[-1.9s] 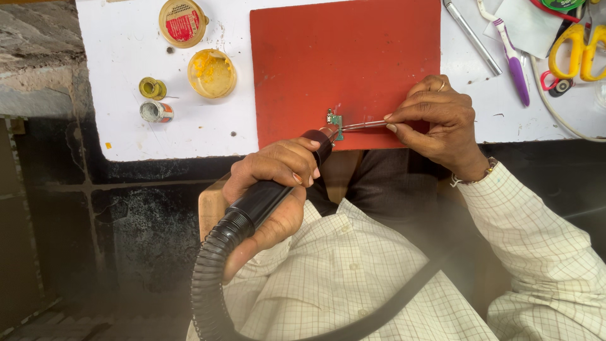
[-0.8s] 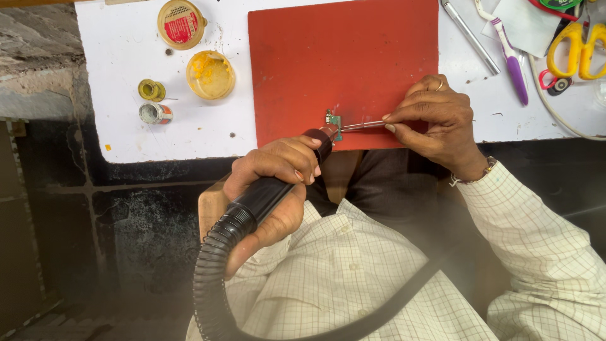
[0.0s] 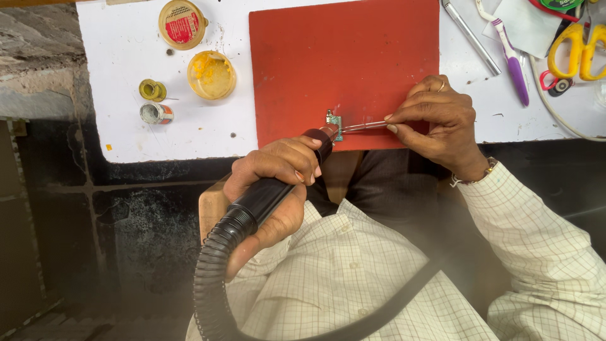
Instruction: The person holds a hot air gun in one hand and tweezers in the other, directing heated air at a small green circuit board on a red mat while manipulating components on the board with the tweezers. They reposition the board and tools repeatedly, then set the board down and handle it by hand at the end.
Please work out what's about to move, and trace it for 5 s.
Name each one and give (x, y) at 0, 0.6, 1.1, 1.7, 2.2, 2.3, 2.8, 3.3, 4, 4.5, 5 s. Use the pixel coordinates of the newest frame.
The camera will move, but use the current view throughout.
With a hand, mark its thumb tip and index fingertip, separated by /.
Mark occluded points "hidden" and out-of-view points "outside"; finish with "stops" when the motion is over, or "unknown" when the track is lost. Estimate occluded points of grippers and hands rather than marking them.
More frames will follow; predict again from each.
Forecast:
left hand: (228, 277)/(288, 176) (228, 277)/(288, 176) (226, 278)/(289, 179) (225, 278)/(287, 178) (226, 278)/(286, 178) (228, 277)/(286, 178) (227, 277)/(285, 177) (221, 283)/(282, 183) (220, 283)/(282, 180) (220, 281)/(281, 181) (219, 288)/(286, 186)

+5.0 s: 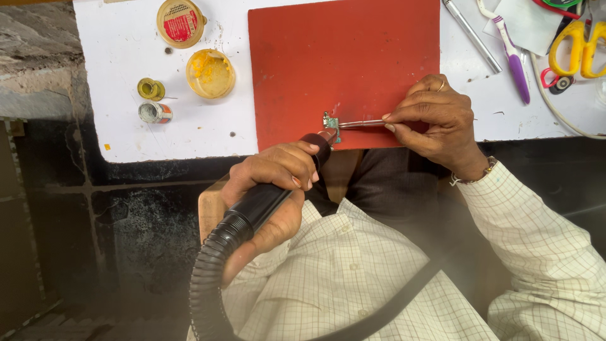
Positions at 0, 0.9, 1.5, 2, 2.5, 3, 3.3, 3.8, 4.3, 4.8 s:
black hot air gun with hose: (268, 198) (268, 199) (262, 194) (265, 191) (267, 196) (266, 200) (253, 213) (215, 245) (222, 242) (234, 236)
metal tweezers: (377, 121) (379, 118) (375, 120) (377, 118) (377, 117) (379, 116) (387, 89) (229, 50) (261, 35) (338, 65)
left hand: (219, 287)/(286, 185) (220, 287)/(286, 183) (214, 285)/(280, 180) (219, 280)/(282, 176) (220, 285)/(286, 184) (218, 292)/(285, 189) (301, 203)/(280, 193) (213, 239)/(224, 235) (254, 222)/(231, 227) (271, 217)/(244, 223)
right hand: (387, 123)/(391, 120) (389, 119)/(392, 116) (388, 122)/(389, 119) (388, 119)/(391, 117) (389, 117)/(392, 117) (390, 117)/(393, 115) (400, 91)/(402, 85) (240, 49)/(238, 51) (271, 32)/(266, 26) (349, 66)/(348, 54)

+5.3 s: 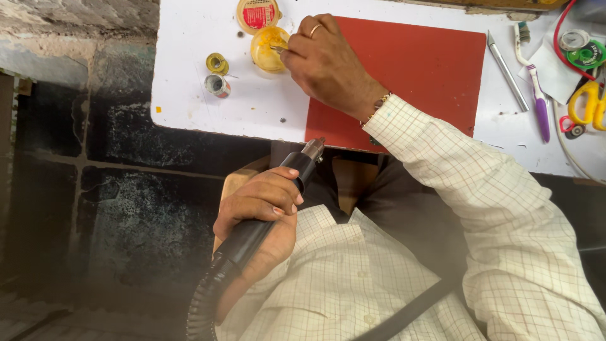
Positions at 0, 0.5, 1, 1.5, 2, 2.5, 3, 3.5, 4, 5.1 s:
black hot air gun with hose: (261, 221) (264, 221) (276, 214) (293, 207) (307, 198) (310, 185) (312, 188) (320, 176) (325, 165) (326, 169)
metal tweezers: (280, 50) (280, 58) (364, 70) (415, 129) (413, 130) stops
left hand: (294, 209)/(272, 208) (304, 210)/(277, 210) (314, 198)/(289, 203) (332, 195)/(310, 198) (274, 254)/(324, 186) (253, 266)/(325, 177) (258, 267)/(329, 182) (266, 257)/(337, 168) (271, 241)/(343, 157) (279, 234)/(342, 160)
right hand: (290, 59)/(288, 58) (295, 68)/(288, 61) (378, 77)/(379, 64) (426, 132)/(426, 125) (423, 130)/(423, 125) stops

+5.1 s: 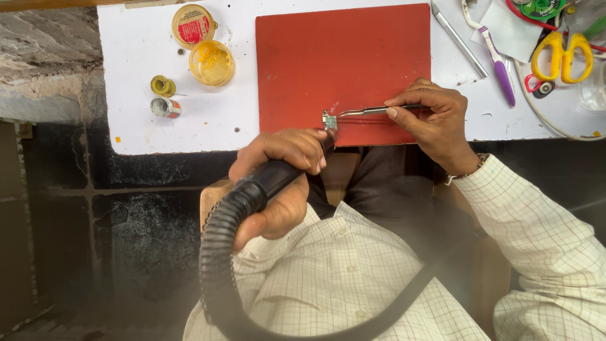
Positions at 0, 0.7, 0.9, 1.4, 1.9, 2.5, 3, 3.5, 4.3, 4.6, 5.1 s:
black hot air gun with hose: (278, 174) (277, 159) (279, 164) (280, 167) (280, 163) (278, 167) (279, 166) (279, 167) (278, 158) (277, 156) (276, 151)
left hand: (235, 248)/(297, 161) (231, 229)/(295, 146) (232, 234)/(297, 150) (238, 231)/(297, 153) (240, 229)/(298, 150) (241, 231)/(297, 154) (237, 232)/(297, 153) (233, 235)/(295, 153) (230, 228)/(294, 145) (231, 224)/(294, 145) (231, 217)/(295, 142)

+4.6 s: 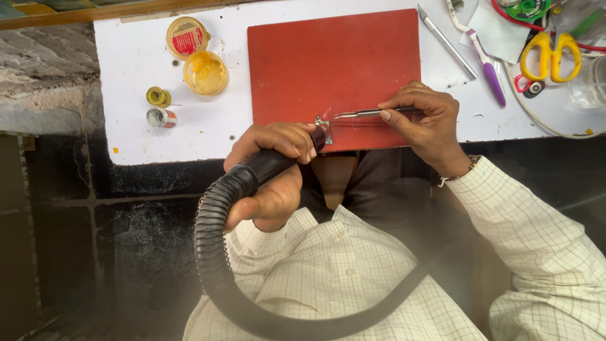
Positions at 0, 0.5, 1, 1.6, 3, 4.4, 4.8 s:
metal tweezers: (373, 113) (374, 112) (374, 112) (375, 112) (374, 112) (375, 113) (405, 74)
right hand: (383, 113)/(385, 107) (384, 113)/(384, 107) (383, 113)/(384, 107) (383, 113)/(385, 107) (383, 113)/(385, 106) (384, 113)/(386, 108) (414, 77)/(415, 72)

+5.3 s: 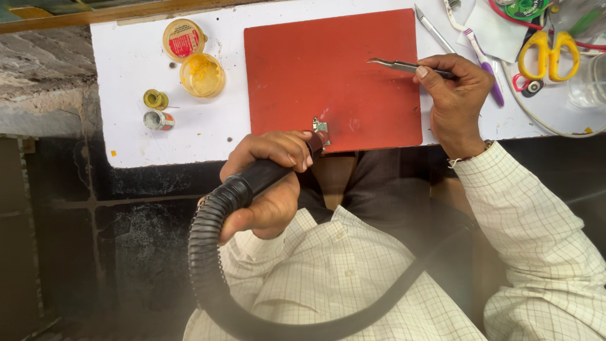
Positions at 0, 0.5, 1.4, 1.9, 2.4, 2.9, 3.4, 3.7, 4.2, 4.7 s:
black hot air gun with hose: (265, 172) (266, 175) (265, 165) (265, 168) (264, 155) (265, 174) (263, 155) (263, 172) (260, 166) (260, 164)
left hand: (220, 240)/(283, 159) (224, 244)/(284, 162) (220, 230)/(284, 154) (221, 235)/(284, 157) (221, 218)/(282, 142) (226, 239)/(283, 162) (218, 219)/(281, 144) (221, 240)/(281, 160) (218, 234)/(279, 154) (217, 232)/(279, 153)

